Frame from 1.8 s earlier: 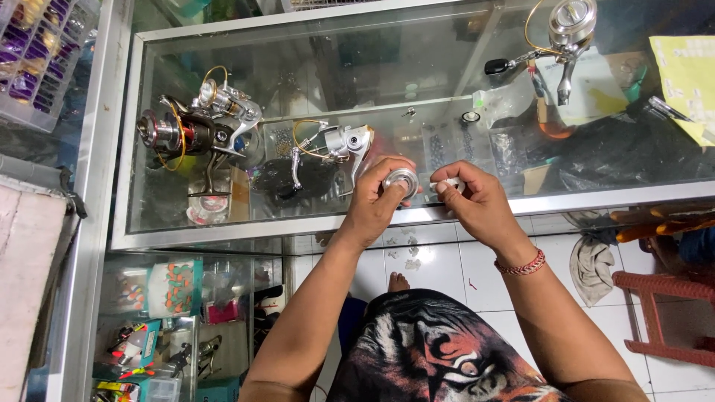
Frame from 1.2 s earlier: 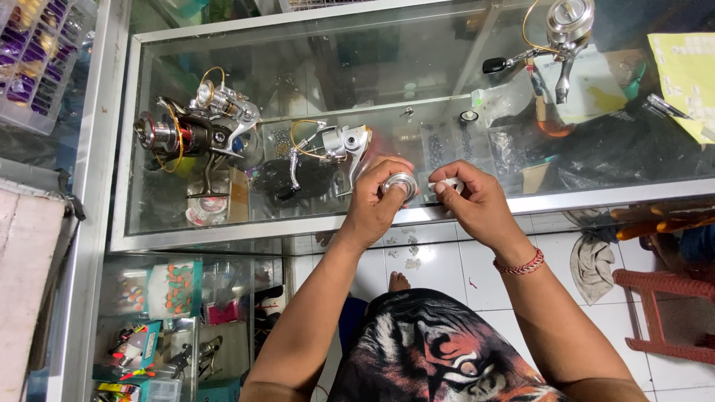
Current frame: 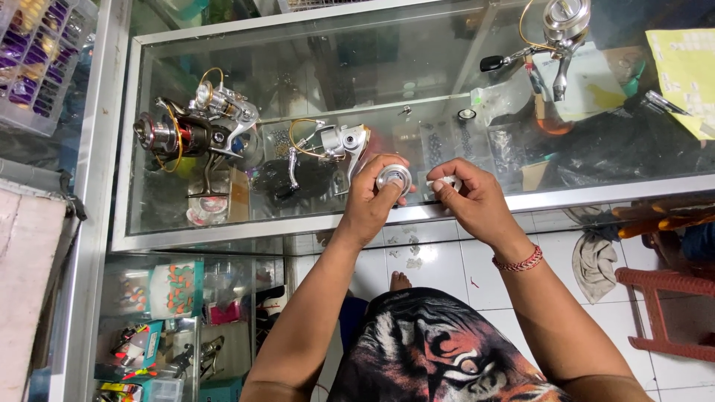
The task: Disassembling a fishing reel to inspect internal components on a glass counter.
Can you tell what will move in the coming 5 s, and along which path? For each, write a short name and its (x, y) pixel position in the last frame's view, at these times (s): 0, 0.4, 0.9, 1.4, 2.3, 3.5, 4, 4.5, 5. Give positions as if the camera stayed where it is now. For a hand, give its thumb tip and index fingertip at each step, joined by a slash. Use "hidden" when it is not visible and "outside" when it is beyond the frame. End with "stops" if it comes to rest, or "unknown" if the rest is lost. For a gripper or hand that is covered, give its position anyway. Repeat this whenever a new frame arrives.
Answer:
silver reel spool: (393, 180) (396, 183) (396, 177) (395, 182) (399, 181) (400, 186) (403, 191) (424, 178) (426, 186)
left hand: (399, 182)/(409, 171) (401, 187)/(410, 175) (389, 181)/(406, 166) (397, 182)/(411, 172) (394, 180)/(414, 168) (404, 189)/(418, 181) (408, 194)/(421, 185) (428, 195)/(436, 169) (431, 203)/(441, 176)
right hand: (433, 186)/(431, 183) (435, 185)/(431, 183) (435, 186)/(431, 183) (434, 186)/(431, 184) (434, 186)/(431, 184) (434, 186)/(430, 183) (452, 170)/(431, 177) (454, 179)/(447, 162) (449, 179)/(440, 160)

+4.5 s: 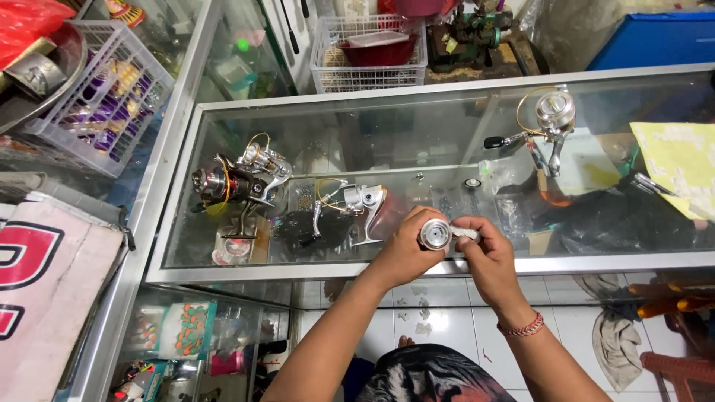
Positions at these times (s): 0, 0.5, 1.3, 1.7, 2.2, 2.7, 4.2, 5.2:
crumpled white tissue: (465, 233) (460, 237) (468, 230) (472, 228) (454, 231) hidden (486, 229) (487, 224)
left hand: (438, 250)/(445, 227) (440, 257)/(449, 233) (441, 259)/(449, 235) (451, 253)/(453, 229) (453, 251)/(450, 226) (438, 252)/(444, 236) (445, 251)/(447, 231) (448, 247)/(448, 226)
right hand: (462, 238)/(456, 222) (457, 238)/(449, 220) (466, 231)/(474, 224) (473, 229)/(472, 222) (452, 234)/(455, 222) (428, 228)/(427, 237) (482, 240)/(480, 217) (475, 223)/(472, 221)

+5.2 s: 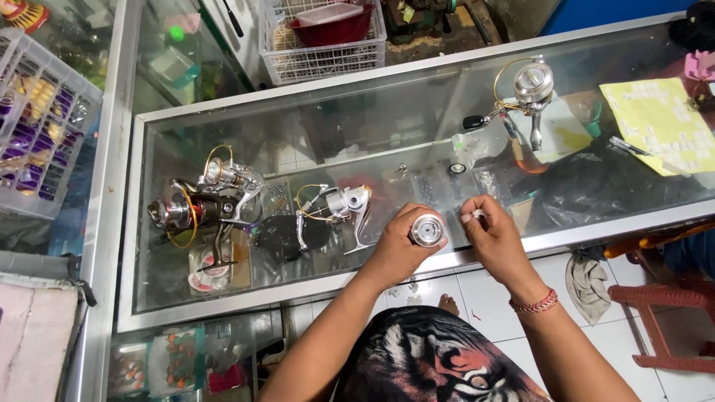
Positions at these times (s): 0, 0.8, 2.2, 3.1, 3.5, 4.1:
crumpled white tissue: (478, 214) (465, 220) (454, 228) (455, 241) (484, 218) (479, 207)
left hand: (443, 245)/(440, 223) (442, 246)/(439, 224) (445, 243)/(440, 228) (439, 238)/(434, 220) (443, 241)/(436, 208) (443, 248)/(430, 202)
right hand: (466, 214)/(463, 213) (465, 221)/(459, 204) (448, 223)/(446, 217) (451, 233)/(447, 231) (475, 214)/(468, 194) (437, 249)/(442, 221)

